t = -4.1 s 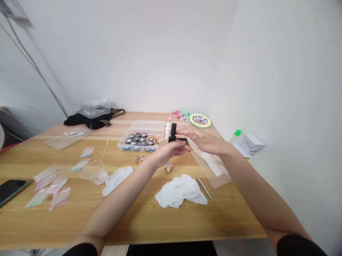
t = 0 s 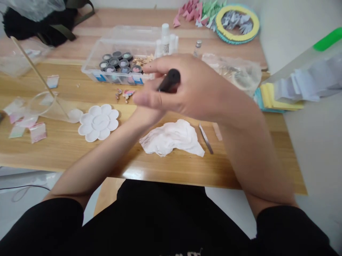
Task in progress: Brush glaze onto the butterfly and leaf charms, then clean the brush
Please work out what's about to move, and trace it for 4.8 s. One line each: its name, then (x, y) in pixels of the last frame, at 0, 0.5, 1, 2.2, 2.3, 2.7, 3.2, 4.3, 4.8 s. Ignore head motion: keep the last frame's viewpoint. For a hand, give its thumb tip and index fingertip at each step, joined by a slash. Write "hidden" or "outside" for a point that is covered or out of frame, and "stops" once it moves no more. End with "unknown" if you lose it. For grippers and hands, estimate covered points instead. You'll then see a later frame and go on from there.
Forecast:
black nail polish bottle: (168, 82) (170, 91) (180, 94) (201, 101) (205, 101) (185, 93) (131, 118) (190, 42) (192, 53)
right hand: (128, 105)/(137, 89) (121, 90)/(147, 107) (134, 69)/(141, 106) unknown

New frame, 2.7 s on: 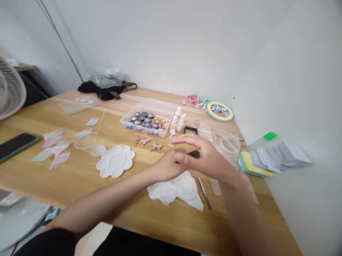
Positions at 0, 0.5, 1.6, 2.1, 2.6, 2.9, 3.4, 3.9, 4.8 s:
black nail polish bottle: (191, 155) (154, 165) (192, 117) (193, 122) stops
left hand: (192, 163)/(193, 167) (164, 169)/(172, 168) (156, 162)/(159, 149) (155, 160)/(158, 148) (155, 159)/(157, 145) (154, 160)/(158, 146) (155, 162)/(159, 149) (155, 164)/(162, 153) (155, 164)/(162, 155)
right hand: (170, 156)/(168, 145) (137, 171)/(139, 160) (188, 110)/(191, 108) (189, 116)/(190, 114) (191, 119)/(193, 118) (192, 118)/(193, 117) (194, 114)/(198, 109) (170, 136)/(173, 134) (169, 136)/(171, 134)

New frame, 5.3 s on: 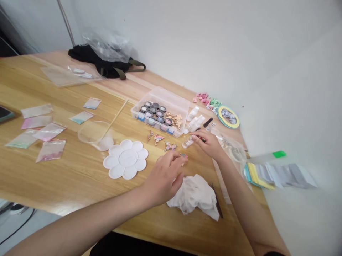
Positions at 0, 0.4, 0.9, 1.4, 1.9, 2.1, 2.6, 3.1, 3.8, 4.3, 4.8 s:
small glass vial with silver cap: (211, 127) (211, 127) (211, 127) (211, 127) (211, 127) (211, 127) (212, 125) (217, 123) (221, 179) (219, 175) (222, 123)
left hand: (180, 172)/(187, 162) (180, 171)/(187, 162) (179, 171)/(187, 162) (179, 171)/(188, 163) (178, 171)/(188, 162) (178, 171)/(188, 162) (177, 170)/(188, 162) (182, 164)/(186, 154) (222, 178)/(213, 172) (215, 178)/(209, 161) (173, 154)/(174, 147)
right hand: (191, 137)/(190, 136) (190, 137)/(190, 136) (194, 134)/(191, 134) (189, 138)/(189, 137) (188, 140)/(188, 134) (197, 133)/(197, 129) (210, 122)/(212, 120) (224, 116)/(217, 120) (246, 225)/(204, 154) (251, 197)/(209, 163) (218, 116)/(219, 114)

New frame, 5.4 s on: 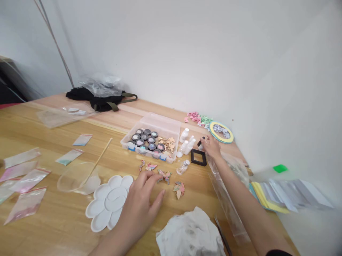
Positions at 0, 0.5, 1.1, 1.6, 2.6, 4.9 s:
larger clear bottle with silver cap: (183, 168) (183, 168) (184, 166) (199, 161) (217, 168) (334, 209)
left hand: (160, 188)/(164, 179) (162, 190)/(165, 181) (161, 191)/(165, 182) (170, 193)/(171, 182) (192, 212)/(187, 186) (192, 155)/(191, 156)
right hand: (202, 139)/(205, 136) (199, 148)/(199, 144) (176, 166)/(178, 162) (194, 159)/(185, 158) (207, 167)/(194, 159) outside/(265, 178)

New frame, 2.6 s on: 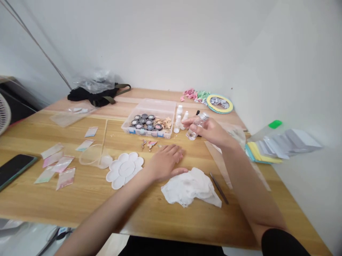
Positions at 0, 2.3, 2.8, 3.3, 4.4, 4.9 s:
larger clear bottle with silver cap: (197, 127) (289, 125) (256, 122) (211, 134) (238, 158) (232, 160)
left hand: (186, 169)/(183, 153) (186, 128)/(187, 130) (193, 114)/(197, 122) (225, 168)/(213, 161) (246, 222)/(225, 208) (246, 224)/(223, 202)
right hand: (185, 126)/(180, 126) (272, 111)/(224, 119) (242, 113)/(214, 118) (208, 135)/(181, 133) (292, 119)/(208, 141) (260, 137)/(198, 150)

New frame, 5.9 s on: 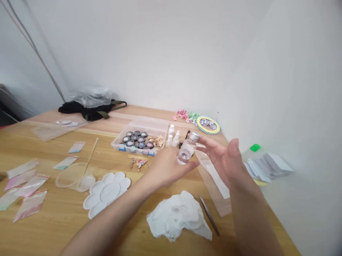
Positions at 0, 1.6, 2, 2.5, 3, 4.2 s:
larger clear bottle with silver cap: (188, 149) (199, 170) (198, 167) (200, 168) (199, 173) (202, 191)
left hand: (199, 162)/(184, 168) (214, 186)/(199, 188) (203, 181)/(189, 183) (201, 181)/(183, 184) (201, 183)/(183, 187) (204, 223)/(207, 219)
right hand: (235, 137)/(190, 136) (203, 147)/(182, 150) (210, 161)/(188, 136) (227, 155)/(184, 150) (207, 174)/(192, 155) (213, 197)/(176, 151)

